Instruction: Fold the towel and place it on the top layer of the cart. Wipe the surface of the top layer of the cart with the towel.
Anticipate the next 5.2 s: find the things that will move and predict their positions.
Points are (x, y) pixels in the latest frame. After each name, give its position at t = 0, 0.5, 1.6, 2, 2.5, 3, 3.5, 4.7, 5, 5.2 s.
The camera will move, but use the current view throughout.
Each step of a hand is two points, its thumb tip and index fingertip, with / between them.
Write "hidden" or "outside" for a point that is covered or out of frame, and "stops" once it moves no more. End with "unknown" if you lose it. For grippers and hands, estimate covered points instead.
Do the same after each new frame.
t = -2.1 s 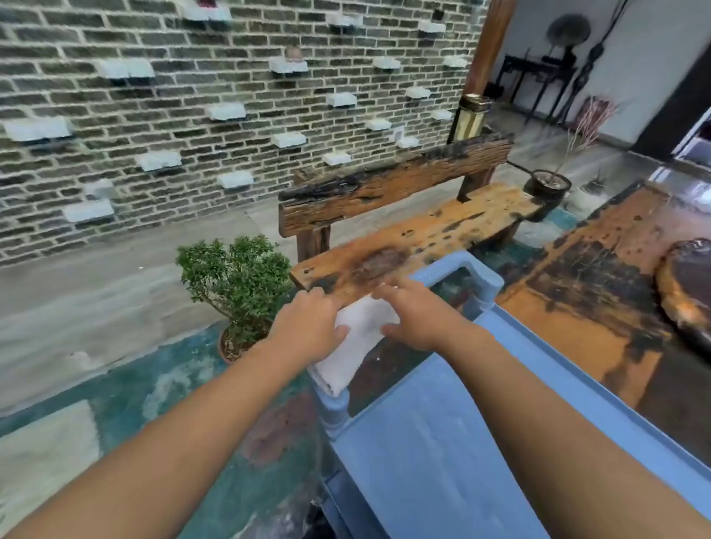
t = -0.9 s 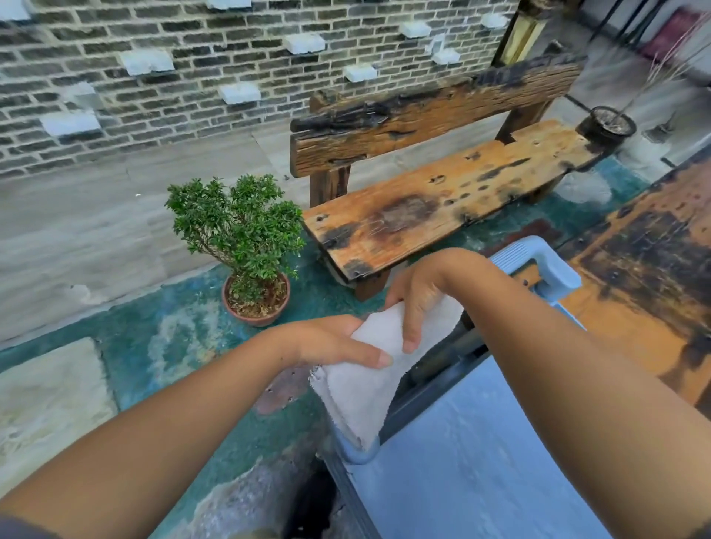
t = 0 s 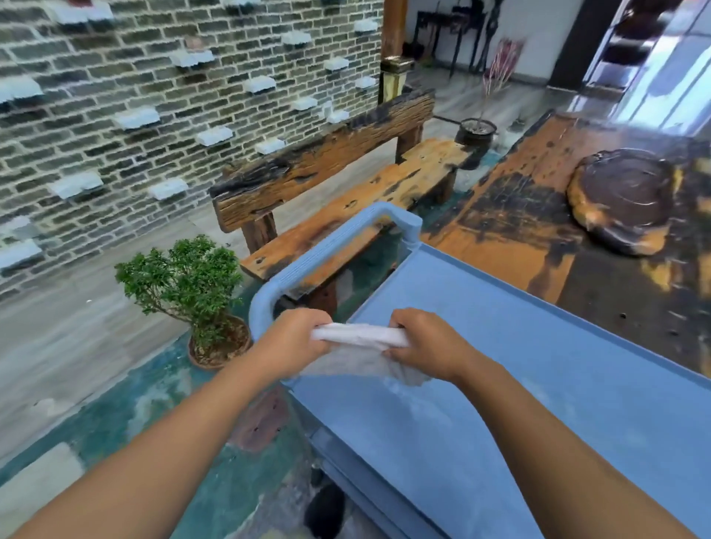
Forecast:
white towel: (360, 350) (371, 423) (372, 403) (368, 397) (405, 346) (444, 285) (443, 296) (451, 370) (480, 326) (491, 307)
left hand: (328, 341)/(324, 347) (354, 382)/(352, 376) (377, 307)/(368, 305) (369, 299)/(364, 318) (367, 299)/(372, 324) (366, 304)/(376, 323) (368, 302)/(373, 325) stops
right hand: (385, 352)/(396, 338) (406, 424)/(422, 415) (338, 420)/(334, 387) (334, 412)/(326, 375) (370, 350)/(368, 321) (415, 284)/(415, 266) (412, 289)/(419, 270) (420, 360)/(431, 332) (452, 323)/(456, 301) (464, 302)/(464, 283)

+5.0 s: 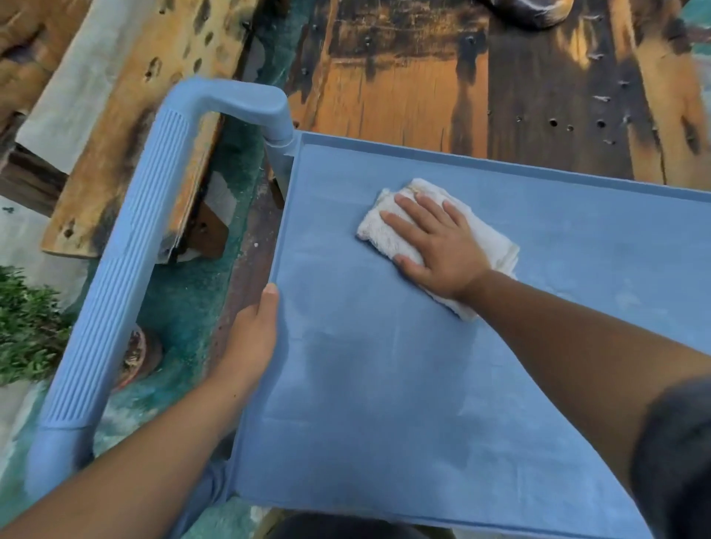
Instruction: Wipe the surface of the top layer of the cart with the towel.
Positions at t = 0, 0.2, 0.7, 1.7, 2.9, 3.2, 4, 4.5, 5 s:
white towel: (438, 242) (440, 204) (441, 207) (515, 445) (534, 272) (538, 219) (547, 374) (600, 454) (614, 451)
left hand: (272, 284)/(293, 317) (275, 285)/(291, 313) (278, 284)/(289, 318) (273, 286)/(259, 316) (435, 326)/(428, 284) (435, 326)/(427, 283) (440, 317)/(431, 276) (438, 317)/(431, 276) (487, 333)/(484, 289)
right hand: (400, 255)/(391, 214) (402, 213)/(390, 177) (403, 219)/(391, 182) (468, 475)/(452, 422) (498, 286)/(483, 242) (503, 231)/(488, 191) (499, 367)/(505, 318) (551, 464)/(547, 409) (565, 471)/(557, 416)

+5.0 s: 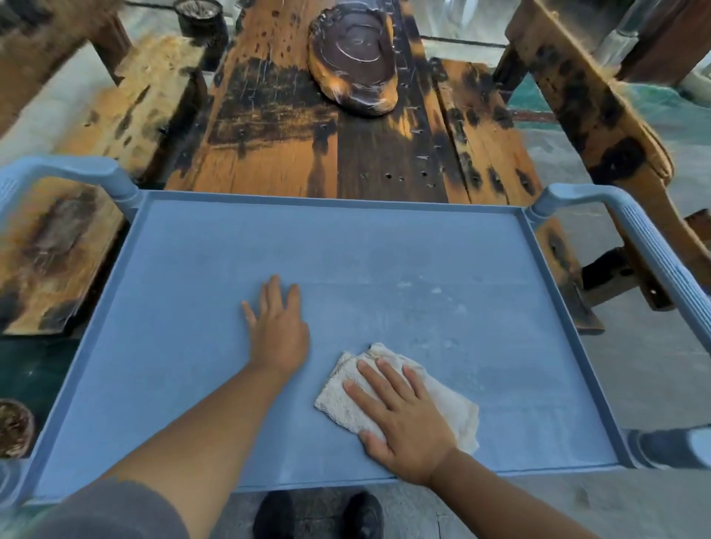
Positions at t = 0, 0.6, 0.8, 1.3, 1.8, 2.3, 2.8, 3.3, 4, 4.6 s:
white towel: (398, 402) (395, 327) (386, 286) (379, 236) (397, 296) (423, 398) (478, 397) (474, 391) (433, 231) (449, 271)
left hand: (296, 324)/(293, 290) (321, 326)/(318, 304) (321, 328)/(317, 305) (331, 330)/(322, 303) (329, 326)/(321, 302) (330, 327)/(321, 299) (330, 322)/(320, 298) (393, 323)/(379, 303) (405, 318)/(383, 295) (396, 343)/(377, 311)
right hand: (363, 429)/(352, 382) (367, 350)/(345, 320) (363, 304)/(343, 276) (359, 249)/(340, 226) (367, 302)/(362, 270) (388, 416)/(385, 371) (449, 421)/(433, 377) (443, 410)/(424, 370) (409, 239)/(399, 212) (418, 269)/(421, 243)

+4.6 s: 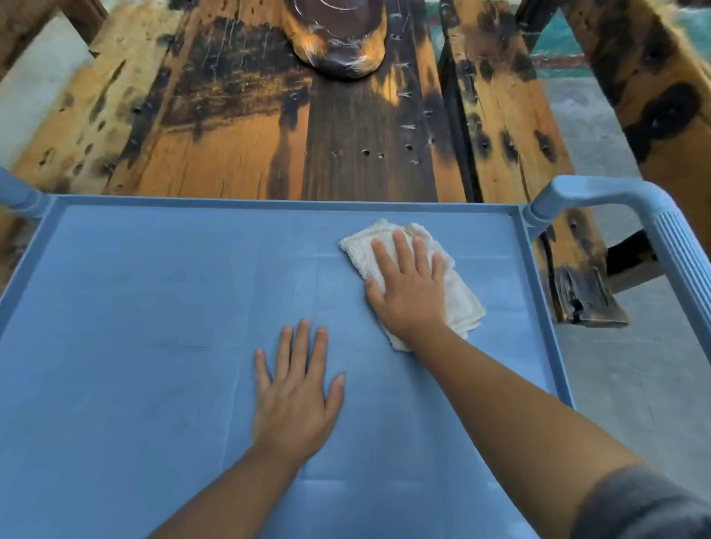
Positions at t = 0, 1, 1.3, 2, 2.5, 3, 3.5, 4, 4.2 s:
white towel: (412, 280) (446, 486) (453, 429) (460, 257) (500, 425) (515, 468) (497, 470) (210, 466) (202, 470)
left hand: (335, 376)/(318, 333) (376, 375)/(359, 333) (383, 364)/(365, 324) (384, 362)/(364, 320) (388, 361)/(366, 318) (280, 410)/(288, 367) (119, 461)/(120, 411) (107, 461)/(115, 410) (109, 461)/(108, 411)
right hand: (372, 279)/(380, 244) (385, 488)/(400, 421) (395, 428)/(402, 371) (427, 252)/(432, 221) (463, 420)/(477, 371) (473, 459)/(487, 404) (438, 458)/(455, 402) (146, 481)/(170, 417) (141, 486)/(162, 421)

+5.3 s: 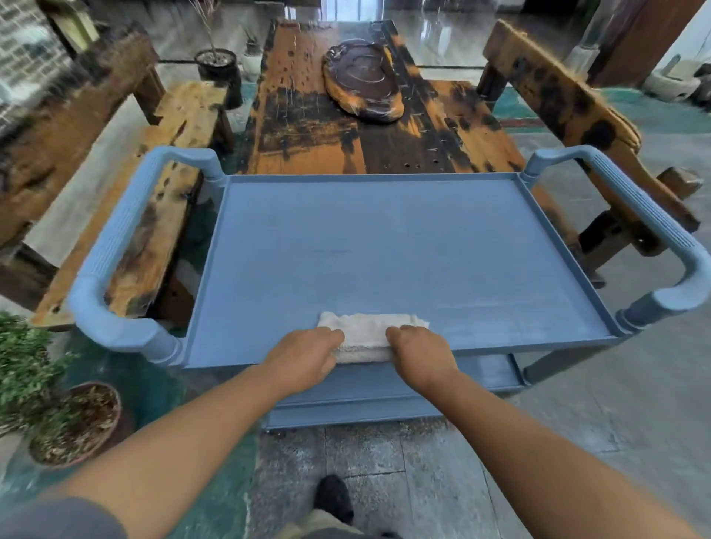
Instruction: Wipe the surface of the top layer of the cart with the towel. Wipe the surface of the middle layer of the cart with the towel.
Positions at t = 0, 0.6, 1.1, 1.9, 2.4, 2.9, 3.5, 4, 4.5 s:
white towel: (369, 337) (397, 440) (369, 441) (314, 406) (304, 381) (301, 381) (320, 298) (328, 295) (320, 359)
left hand: (330, 354)/(330, 348) (346, 427)/(362, 425) (326, 426)/(330, 426) (282, 380)/(286, 382) (269, 357)/(268, 347) (260, 344)/(262, 338) (278, 355)/(276, 342) (279, 352)/(277, 335) (278, 349)/(276, 333)
right hand: (400, 348)/(397, 347) (444, 406)/(444, 414) (414, 422)/(410, 424) (339, 383)/(339, 384) (322, 359)/(323, 351) (285, 394)/(267, 381) (302, 294)/(299, 287) (306, 297)/(308, 281) (299, 367)/(288, 348)

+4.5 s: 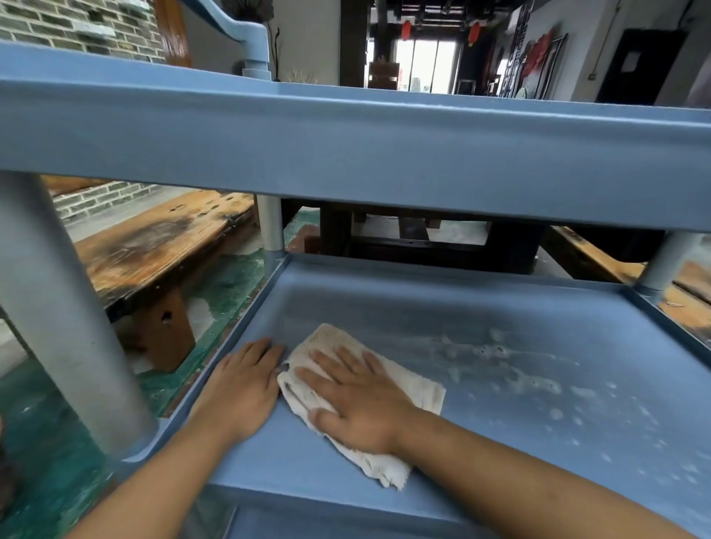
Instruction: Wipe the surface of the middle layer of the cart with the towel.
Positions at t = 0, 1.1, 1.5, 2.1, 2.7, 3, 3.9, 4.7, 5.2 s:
white towel: (358, 400) (370, 402) (418, 333) (559, 336) (425, 385) (428, 435) (483, 385) (646, 359) (539, 400)
left hand: (278, 365)/(284, 340) (313, 342)/(319, 332) (351, 366)/(348, 352) (377, 380)/(375, 347) (342, 361)/(349, 343) (346, 366)/(346, 347) (395, 370)/(385, 344) (410, 386)/(398, 348) (409, 383)/(399, 349)
right hand: (312, 408)/(298, 365) (343, 410)/(325, 362) (394, 325)/(390, 299) (519, 318)/(532, 304) (384, 385)/(375, 346) (387, 465)/(369, 406) (444, 393)/(436, 344) (591, 336)/(620, 326) (486, 389)/(493, 351)

